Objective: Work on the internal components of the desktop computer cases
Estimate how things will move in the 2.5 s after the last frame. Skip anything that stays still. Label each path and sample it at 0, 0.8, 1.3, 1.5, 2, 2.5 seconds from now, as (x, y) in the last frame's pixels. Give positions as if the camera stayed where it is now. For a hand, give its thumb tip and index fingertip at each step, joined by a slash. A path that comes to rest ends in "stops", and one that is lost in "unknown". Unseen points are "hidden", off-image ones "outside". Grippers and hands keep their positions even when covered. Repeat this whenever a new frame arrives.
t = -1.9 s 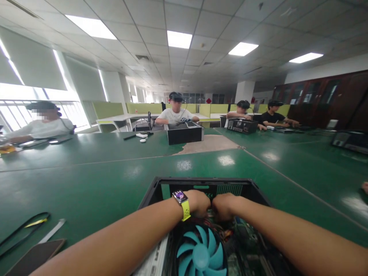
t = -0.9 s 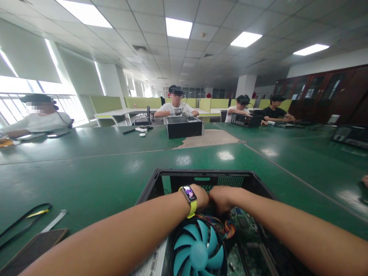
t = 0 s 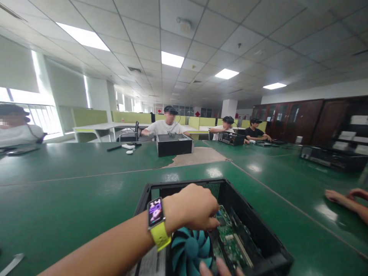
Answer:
black computer case with teal fan: (210, 230) (176, 169) stops
left hand: (218, 225)/(208, 219) (177, 231)/(164, 246) (175, 232)/(164, 247) (175, 233)/(163, 247) stops

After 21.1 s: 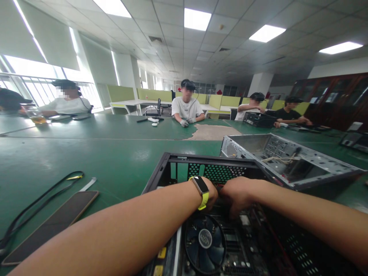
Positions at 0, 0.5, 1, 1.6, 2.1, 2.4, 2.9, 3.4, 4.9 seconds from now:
black computer case with black fan: (230, 226) (230, 226) (178, 152) (180, 125) (198, 117) stops
silver computer case with red card: (285, 163) (285, 163) (285, 163) (285, 163) (279, 168) (282, 171) (276, 179) (235, 190) (229, 197)
left hand: (205, 212)/(208, 207) (211, 221)/(210, 205) (193, 136)/(186, 142) (179, 141)/(173, 147) (274, 172)/(266, 163) (267, 167)/(263, 161) (261, 170)/(248, 169) (210, 184)/(195, 185) (224, 173)/(225, 172)

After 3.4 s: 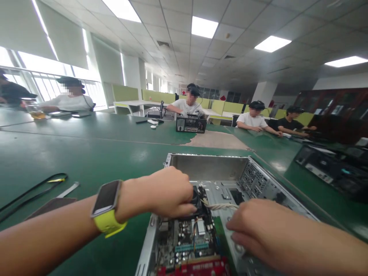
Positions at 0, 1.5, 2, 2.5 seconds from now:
left hand: (193, 210)/(177, 209) (216, 191)/(217, 190) (197, 207)/(202, 197) (190, 217)/(199, 203)
right hand: (237, 241)/(241, 255) (225, 248)/(228, 227) (221, 204)/(219, 200) (226, 203)/(220, 200)

